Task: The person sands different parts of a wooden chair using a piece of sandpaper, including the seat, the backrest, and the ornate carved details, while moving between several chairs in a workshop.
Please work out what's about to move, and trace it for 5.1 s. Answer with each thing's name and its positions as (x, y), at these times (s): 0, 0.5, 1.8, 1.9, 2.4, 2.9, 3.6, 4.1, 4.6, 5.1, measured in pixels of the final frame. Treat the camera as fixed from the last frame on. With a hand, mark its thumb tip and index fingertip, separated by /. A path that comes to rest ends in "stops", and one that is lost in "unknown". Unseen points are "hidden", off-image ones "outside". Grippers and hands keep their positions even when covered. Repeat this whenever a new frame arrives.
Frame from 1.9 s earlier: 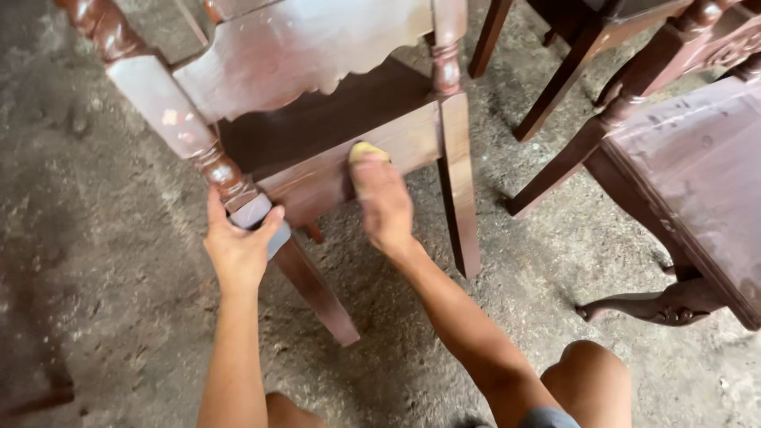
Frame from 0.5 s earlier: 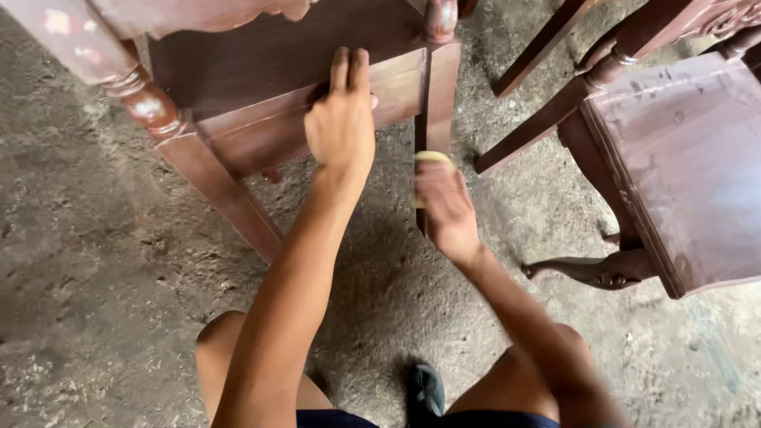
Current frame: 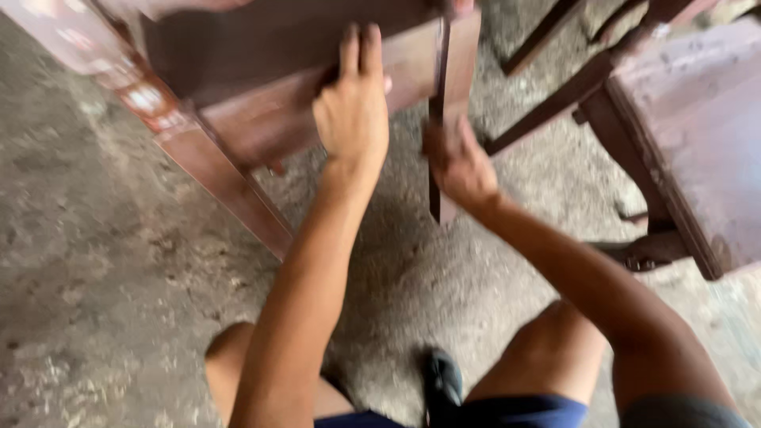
yellow-backed dark sandpaper: (440, 143) (452, 201) outside outside hidden outside outside outside hidden hidden
left hand: (384, 70)/(367, 23) (384, 74)/(371, 21) (347, 126)/(338, 90) (49, 34)/outside outside unknown
right hand: (437, 183)/(425, 152) (455, 200)/(456, 180) (373, 12)/outside outside unknown

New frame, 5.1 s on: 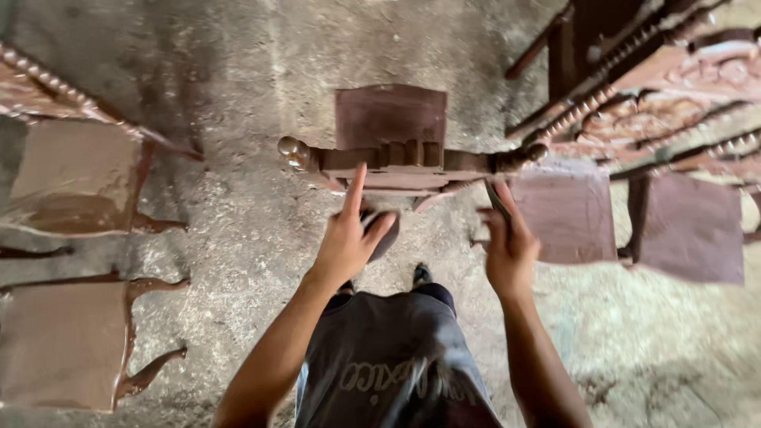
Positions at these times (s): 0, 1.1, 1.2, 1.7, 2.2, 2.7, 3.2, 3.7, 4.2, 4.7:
yellow-backed dark sandpaper: (498, 204) (460, 163) (478, 163) (429, 164) (391, 175) (353, 175) (319, 169) (332, 179) (345, 169) (334, 190)
gray sandpaper piece: (380, 234) (398, 210) (395, 207) (393, 210) (356, 207) (311, 213) stops
left hand: (390, 216)/(359, 169) (406, 196)/(371, 155) (401, 193)/(368, 153) (402, 196)/(374, 151) (367, 203)/(337, 159) (317, 191)/(278, 158) (318, 187)/(297, 155) stops
right hand: (496, 215)/(504, 184) (461, 179)/(461, 152) (480, 171)/(478, 143) (432, 182)/(425, 159) (402, 210)/(377, 175) (363, 204)/(358, 162) (321, 186)/(331, 146) (333, 197)/(342, 168) (354, 189)/(341, 156) (353, 201)/(348, 160)

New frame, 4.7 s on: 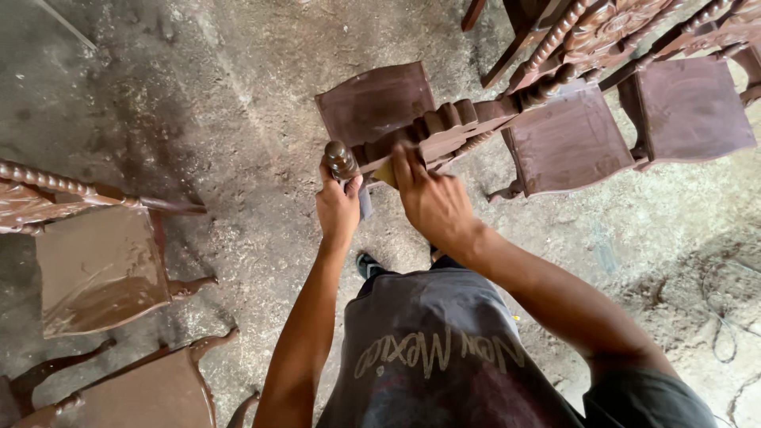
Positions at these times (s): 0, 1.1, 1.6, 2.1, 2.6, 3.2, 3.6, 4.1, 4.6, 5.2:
carved brown wooden chair: (398, 126) (398, 126) (407, 133) (388, 162) (353, 201) (339, 239) (345, 232) (353, 148) (365, 140) (365, 133)
yellow-backed dark sandpaper: (395, 168) (457, 171) (497, 104) (426, 184) (344, 279) (414, 158) (447, 178) (436, 229) (446, 231) (440, 204)
gray sandpaper piece: (361, 201) (456, 160) (444, 157) (379, 216) (283, 257) hidden hidden hidden hidden (374, 114)
left hand: (360, 175)/(328, 153) (458, 145)/(425, 111) (443, 139)/(421, 109) (372, 194)/(357, 163) (268, 217)/(240, 213) (240, 233)/(235, 235) (211, 211)/(207, 215) (301, 38)/(264, 29) unknown
right hand: (413, 174)/(402, 133) (509, 157)/(500, 120) (553, 68)/(533, 60) (501, 142)/(482, 135) (369, 259)/(352, 262) (414, 126)/(415, 132) (444, 152)/(441, 155) (445, 204)/(442, 204) (454, 201)/(453, 201) (452, 178)/(448, 182)

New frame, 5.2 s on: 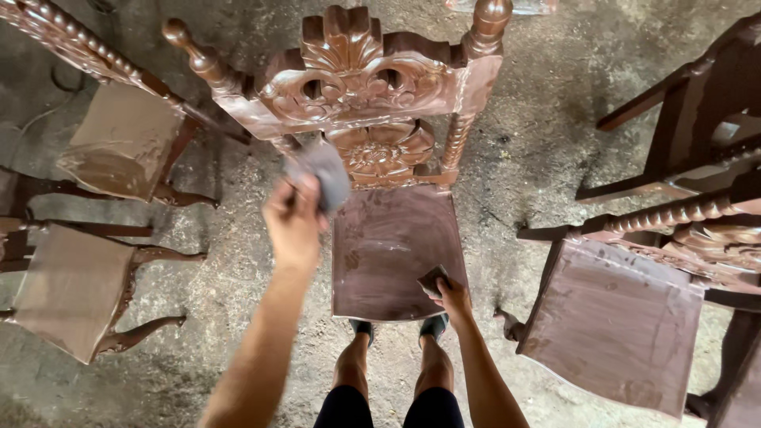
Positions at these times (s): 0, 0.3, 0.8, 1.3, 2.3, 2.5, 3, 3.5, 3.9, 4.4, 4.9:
gray sandpaper piece: (321, 176) (366, 256) (365, 244) (358, 261) (354, 187) (381, 176) (434, 191) (447, 179) (446, 182) (471, 151) (433, 124)
left hand: (305, 176)/(319, 182) (358, 250)/(360, 254) (353, 243)/(349, 246) (351, 248)/(351, 243) (303, 160)/(304, 145) (307, 160)/(305, 147) (307, 203)/(309, 174) (328, 170)/(313, 183) (332, 167)/(316, 173) (338, 169)/(325, 162) (341, 169)/(324, 154)
right hand: (437, 275)/(434, 276) (438, 265)/(436, 262) (370, 252)/(374, 248) (362, 260)/(357, 245) (361, 186)/(383, 181) (378, 179)/(393, 179) (431, 185)/(442, 186) (442, 176)/(454, 177) (444, 184)/(446, 183) (457, 153)/(477, 145) (432, 132)/(461, 124)

